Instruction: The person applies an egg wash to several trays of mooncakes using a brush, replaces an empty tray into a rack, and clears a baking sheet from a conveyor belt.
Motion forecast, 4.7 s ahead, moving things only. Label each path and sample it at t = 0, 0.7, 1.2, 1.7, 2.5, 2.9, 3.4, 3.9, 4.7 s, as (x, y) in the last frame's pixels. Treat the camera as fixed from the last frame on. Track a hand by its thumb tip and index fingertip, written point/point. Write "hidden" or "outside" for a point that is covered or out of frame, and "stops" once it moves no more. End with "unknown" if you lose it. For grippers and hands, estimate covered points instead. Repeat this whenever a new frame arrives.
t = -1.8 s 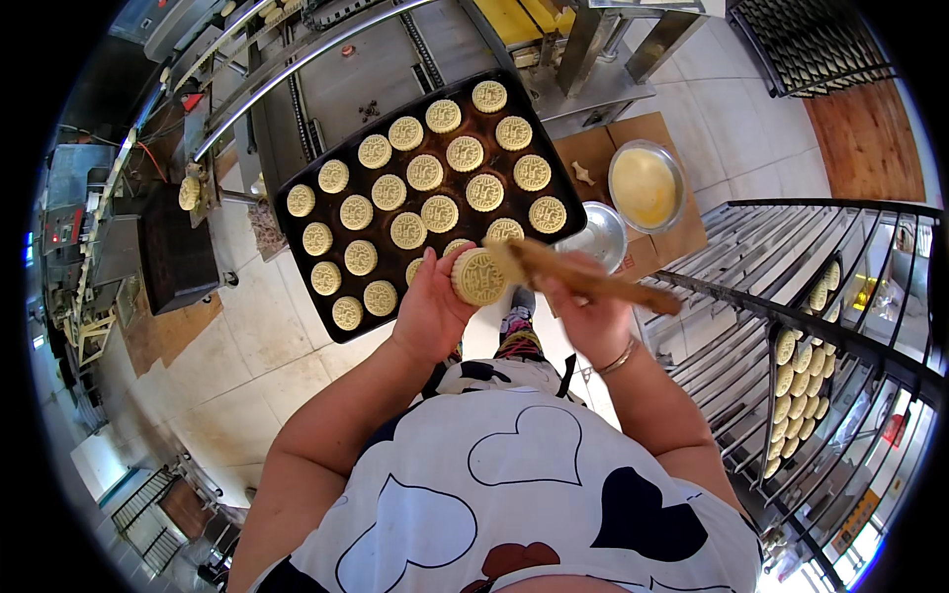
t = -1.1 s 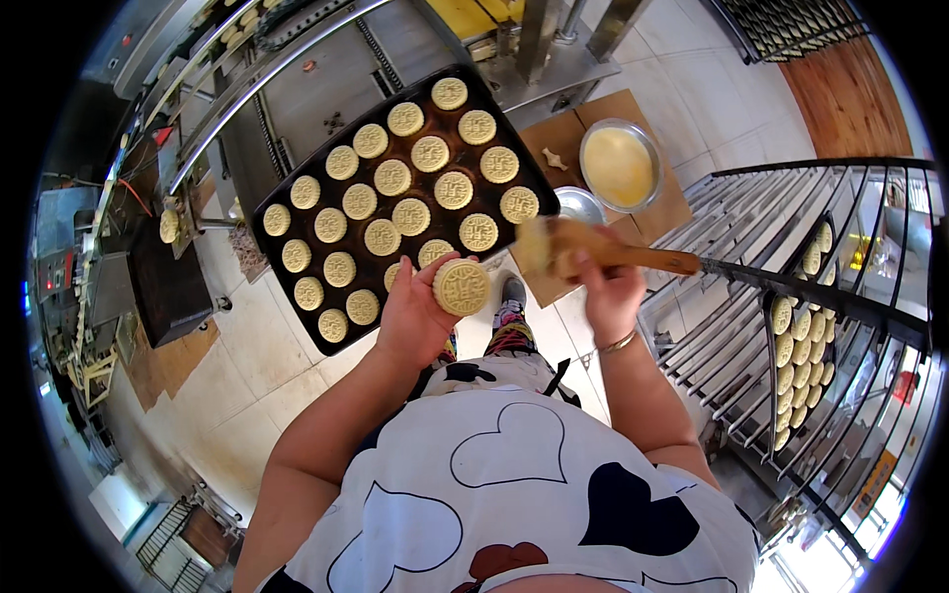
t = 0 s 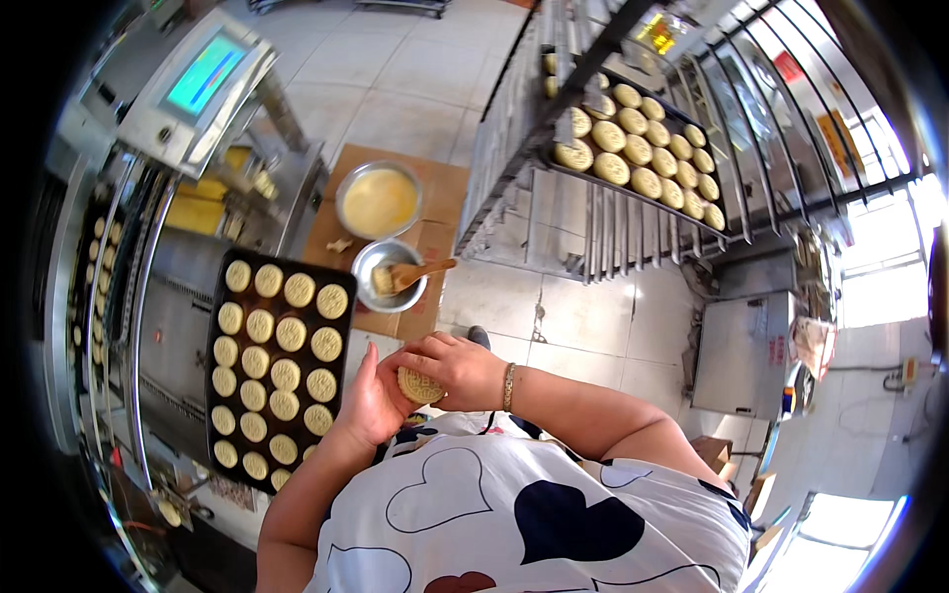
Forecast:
wooden pastry brush: (406, 274) (406, 274) (406, 274) (406, 274) (406, 274) (406, 274) (414, 266) (400, 263) (404, 252)
round patterned mooncake: (421, 381) (695, 137) (666, 123) hidden hidden hidden hidden hidden hidden
round patterned mooncake: (254, 394) (254, 394) (254, 394) (254, 394) (279, 410) (289, 417) stops
left hand: (369, 341)/(423, 344) (475, 312)/(476, 304) (461, 358)/(452, 354) (378, 412)/(377, 411) (307, 400)/(284, 386) (309, 401)/(284, 402) (273, 420)/(246, 411) (260, 417)/(235, 418) (239, 378)/(214, 374)
right hand: (437, 400)/(401, 361) (683, 145)/(695, 128) (659, 130)/(675, 118) (637, 164)/(650, 146) (441, 271)/(426, 256) (466, 247)/(467, 236) (449, 245)/(449, 243) (424, 251)/(423, 245) (414, 262)/(412, 246)

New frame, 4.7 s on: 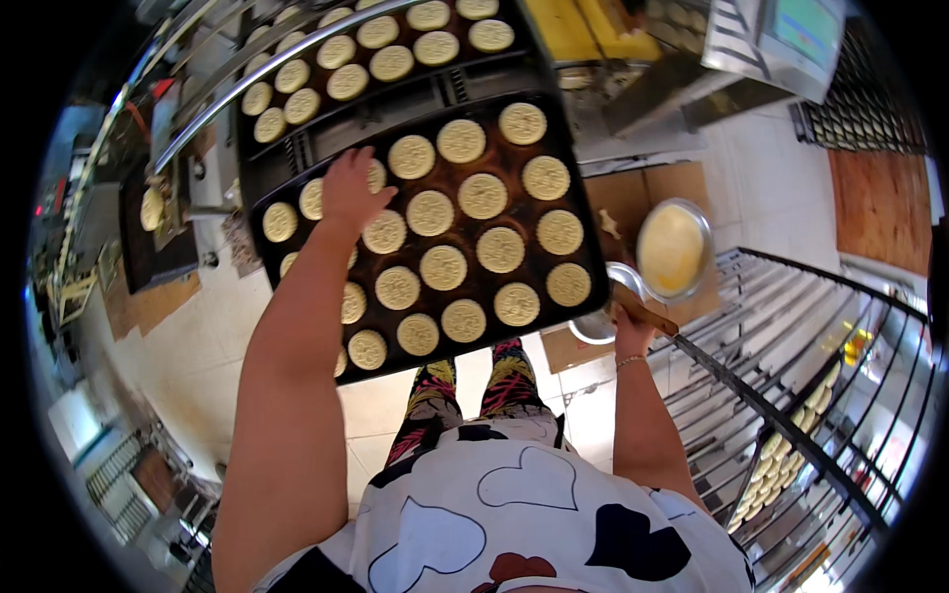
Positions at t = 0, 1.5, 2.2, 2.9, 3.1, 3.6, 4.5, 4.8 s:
wooden pastry brush: (638, 308) (550, 240) (412, 171) (364, 241) (395, 246) (444, 228) (712, 271) (691, 275)
left hand: (385, 185)/(366, 148) (405, 386)/(408, 385) (356, 440)/(356, 438) (347, 432)/(346, 428) (347, 427)/(348, 423) (354, 425)/(354, 421) (422, 427)/(418, 421) (430, 426)/(425, 417)
right hand: (622, 307)/(634, 293) (550, 248)/(566, 216) (411, 183)/(424, 150) (359, 255)/(372, 233) (396, 255)/(415, 239) (447, 234)/(467, 221) (687, 265)/(700, 253) (675, 270)/(681, 267)

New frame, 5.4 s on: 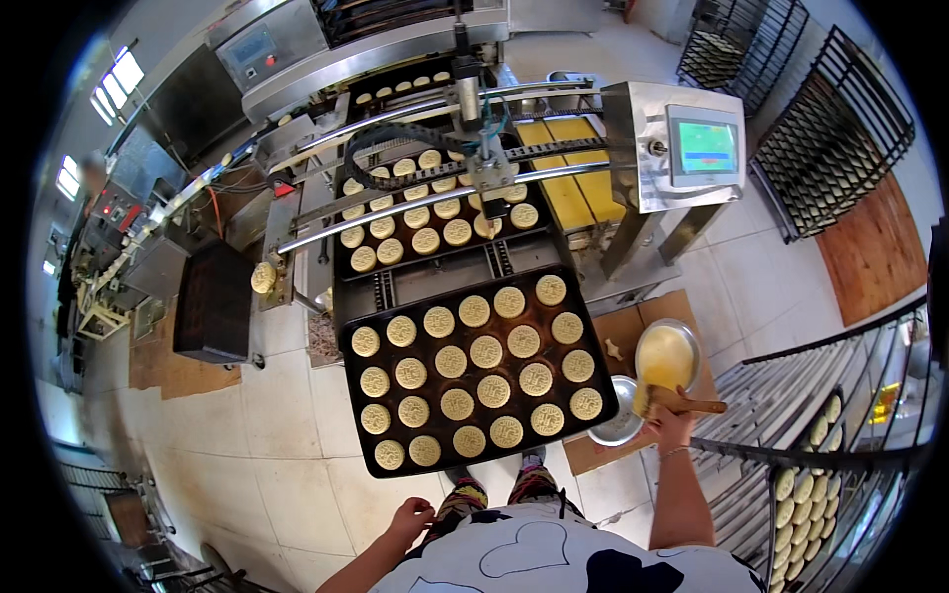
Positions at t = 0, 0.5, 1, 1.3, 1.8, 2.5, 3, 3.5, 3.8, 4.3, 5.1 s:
wooden pastry brush: (675, 403) (504, 399) (506, 387) (479, 391) (434, 454) (587, 407) (411, 449) (354, 347) (365, 384) (439, 369) (508, 373)
left hand: (433, 512)/(429, 507) (398, 521)/(393, 515) (386, 518)/(382, 511) (377, 505)/(373, 497) (379, 502)/(375, 492) (382, 513)/(378, 503) (377, 530)/(372, 521) (372, 542)/(368, 536) (388, 540)/(383, 534) (389, 509)/(384, 503) (431, 505)/(422, 497)
right hand: (655, 409)/(673, 389) (485, 407)/(498, 383) (487, 398)/(499, 381) (467, 398)/(483, 386) (429, 457)/(438, 441) (574, 416)/(586, 412) (414, 462)/(415, 448) (361, 361)/(363, 350) (369, 391)/(373, 380) (435, 382)/(445, 377) (507, 373)/(504, 371)

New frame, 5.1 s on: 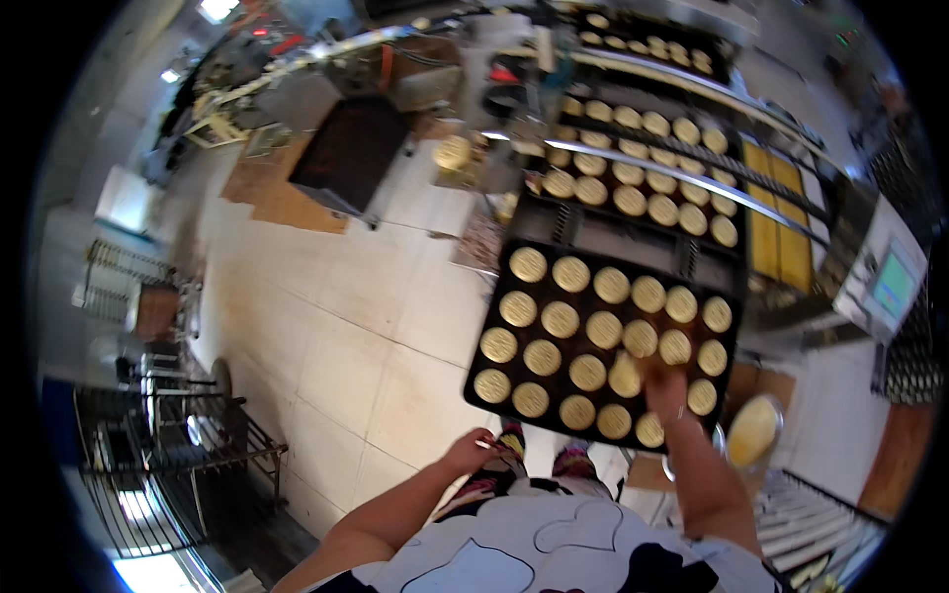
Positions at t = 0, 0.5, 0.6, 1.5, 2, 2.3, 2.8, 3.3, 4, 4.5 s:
wooden pastry brush: (649, 371) (706, 398) (733, 349) (770, 445) (709, 470) hidden hidden hidden hidden outside
black baking tray of mooncakes: (605, 348) (605, 348) (605, 348) (605, 348) (602, 350) (609, 349) (592, 391) (572, 450) outside hidden
round patterned mooncake: (587, 372) (587, 372) (587, 372) (587, 372) (587, 372) (592, 374) (557, 429) (477, 560) outside hidden
round patterned mooncake: (559, 319) (559, 319) (559, 319) (559, 319) (559, 319) (565, 321) (536, 372) (410, 441) hidden hidden
round patterned mooncake: (611, 285) (611, 285) (611, 285) (611, 285) (611, 285) (616, 286) (599, 343) (596, 493) hidden hidden
left hand: (498, 451)/(493, 438) (516, 460)/(513, 447) (519, 461)/(516, 448) (572, 397)/(572, 384) (480, 368)/(453, 350) (465, 345)/(461, 363) (447, 372)/(456, 385) (323, 487)/(365, 432) (408, 559)/(530, 554) unknown
right hand: (650, 371)/(646, 366) (679, 413)/(675, 398) (716, 356)/(714, 346) (729, 470)/(730, 468) (704, 464)/(689, 462) (731, 424)/(705, 417) (707, 479)/(692, 467) outside/(651, 571) outside unknown

